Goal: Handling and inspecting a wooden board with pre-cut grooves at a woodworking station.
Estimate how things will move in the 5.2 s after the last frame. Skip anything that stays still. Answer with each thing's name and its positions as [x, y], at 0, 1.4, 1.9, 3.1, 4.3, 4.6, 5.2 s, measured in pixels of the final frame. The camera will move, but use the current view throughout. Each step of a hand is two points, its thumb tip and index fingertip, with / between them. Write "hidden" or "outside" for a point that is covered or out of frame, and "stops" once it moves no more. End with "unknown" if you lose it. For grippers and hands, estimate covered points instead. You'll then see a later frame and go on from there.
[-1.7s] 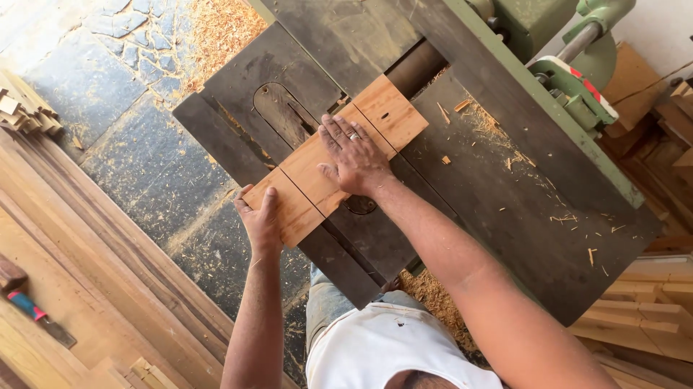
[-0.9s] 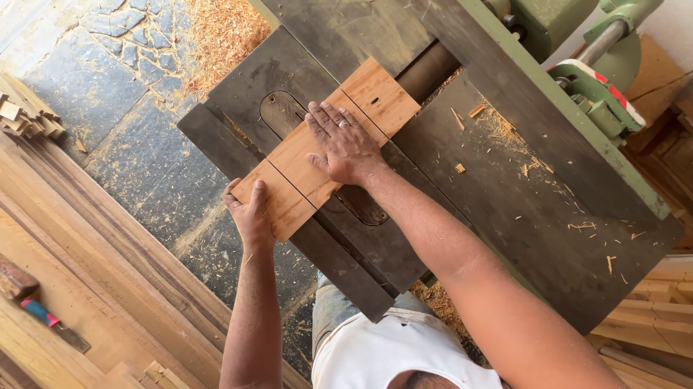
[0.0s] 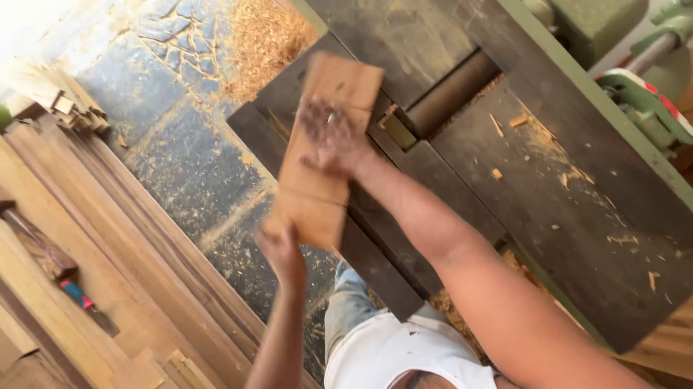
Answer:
grooved wooden board with a dark knot hole: [328, 149] [380, 203] [369, 194] [344, 165] [385, 255] [408, 216] [382, 188]
left hand: [289, 220]/[270, 214] [313, 229]/[291, 224] [300, 217]/[279, 213] [276, 195]/[257, 192] [318, 278]/[300, 270] [341, 238]/[320, 230] [316, 215]/[297, 210]
right hand: [303, 155]/[304, 107] [373, 211]/[384, 159] [360, 196]/[370, 147] [334, 168]/[342, 119] [381, 260]/[390, 214] [398, 215]/[403, 175] [370, 189]/[376, 146]

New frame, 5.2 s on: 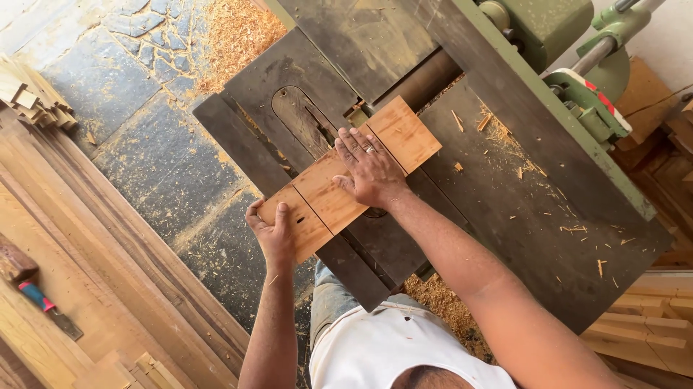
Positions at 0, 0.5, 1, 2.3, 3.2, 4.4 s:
grooved wooden board with a dark knot hole: [346, 178] [336, 168] [326, 158] [325, 148] [354, 174] [357, 176]
left hand: [281, 205]/[263, 201] [271, 194]/[250, 191] [261, 184]/[241, 182] [256, 269]/[238, 266] [306, 218]/[284, 207] [289, 201]/[274, 197]
right hand: [334, 179]/[340, 137] [323, 168]/[329, 126] [313, 157]/[317, 113] [306, 236]/[314, 196] [356, 190]/[366, 154] [343, 181]/[345, 143]

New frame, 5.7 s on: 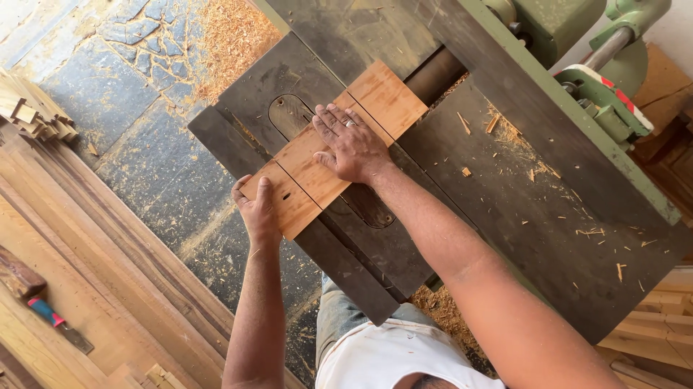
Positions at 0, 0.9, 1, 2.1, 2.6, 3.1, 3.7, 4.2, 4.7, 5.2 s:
grooved wooden board with a dark knot hole: [332, 150] [273, 198] [273, 224] [326, 282] [327, 363] outside outside outside outside outside
left hand: [262, 180]/[249, 178] [191, 238]/[191, 234] [198, 272]/[193, 258] [211, 322]/[221, 307] outside outside outside outside outside outside/[316, 380]
right hand: [317, 155]/[317, 114] [258, 215]/[251, 169] [268, 247]/[260, 202] [444, 249]/[422, 237] [404, 295]/[398, 283] [316, 384]/[307, 361] outside outside outside [494, 381]/[488, 333]

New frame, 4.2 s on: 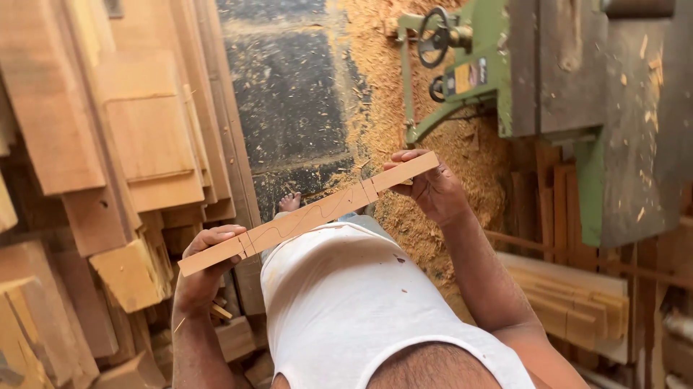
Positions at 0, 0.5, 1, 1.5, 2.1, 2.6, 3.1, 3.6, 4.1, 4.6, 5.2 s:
grooved wooden board with a dark knot hole: [311, 213] [455, 186] [619, 129] [652, 66] outside outside outside outside outside outside [525, 68]
left hand: [240, 255]/[231, 237] [245, 181]/[287, 146] [438, 153]/[426, 153] [491, 109]/[473, 102] [527, 55]/[499, 36] [520, 37]/[498, 8] [524, 15]/outside outside outside outside [456, 134]/[472, 132]
right hand: [431, 159]/[406, 155] [506, 196]/[493, 191] [583, 207]/[575, 189] [571, 117]/[590, 91] [572, 64]/[588, 44] [575, 32]/[590, 14] [578, 12]/outside outside outside outside [515, 66]/[500, 60]

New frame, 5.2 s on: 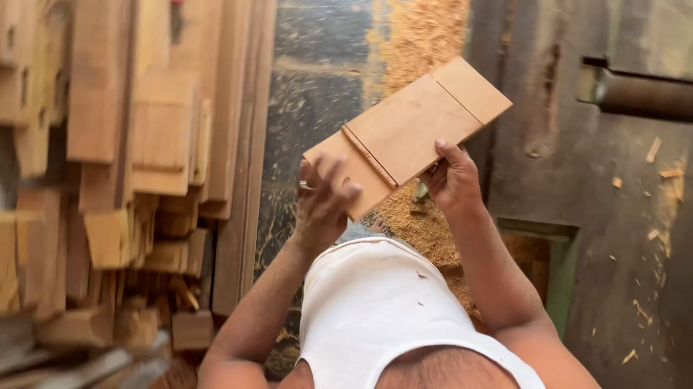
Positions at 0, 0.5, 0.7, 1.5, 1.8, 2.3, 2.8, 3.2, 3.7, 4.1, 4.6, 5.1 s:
grooved wooden board with a dark knot hole: [408, 136] [261, 161] [186, 177] hidden hidden hidden hidden hidden [145, 101] stops
smooth pale grooved wooden board: hidden hidden hidden hidden outside outside outside outside outside [454, 253] [589, 176] [638, 135]
left hand: [351, 188]/[356, 188] [204, 240]/[212, 226] [174, 240]/[181, 232] [226, 214]/[220, 206] [256, 241]/[261, 232] [293, 292]/[300, 281] [317, 315]/[322, 299] [319, 335]/[329, 321] [362, 277]/[351, 278] [354, 219]/[352, 199] [427, 160]/[410, 130] [452, 123]/[428, 98]
right hand: [441, 136]/[438, 128] [263, 163]/[267, 156] [221, 185]/[232, 179] [333, 322]/[350, 321] [290, 388]/outside outside outside outside outside/[382, 388] [428, 306]/[431, 285] [500, 191]/[531, 166] [517, 144]/[554, 117]

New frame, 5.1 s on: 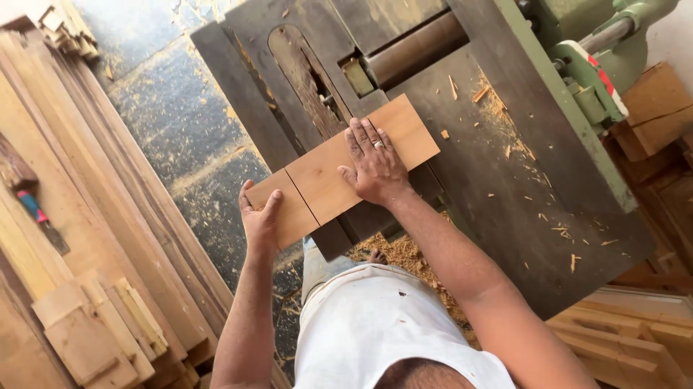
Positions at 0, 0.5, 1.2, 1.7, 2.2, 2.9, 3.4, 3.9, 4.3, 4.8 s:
smooth pale grooved wooden board: [341, 171] [304, 112] [289, 87] [277, 66] [267, 45] [229, 22] [302, 154] [315, 119] [304, 92] [297, 69]
left hand: [277, 192]/[250, 180] [259, 160]/[236, 151] [249, 144]/[225, 138] [239, 129]/[217, 124] [232, 116]/[210, 112] [214, 101]/[190, 99] [260, 198]/[244, 189] [270, 158]/[252, 151] [262, 141]/[245, 136] [256, 129]/[239, 127]
right hand: [341, 168]/[351, 127] [323, 135]/[332, 94] [312, 117]/[320, 76] [301, 101]/[309, 59] [293, 87]/[301, 45] [269, 63]/[272, 19] [327, 187]/[334, 149] [329, 146]/[341, 102] [320, 129]/[333, 85] [313, 115]/[325, 70]

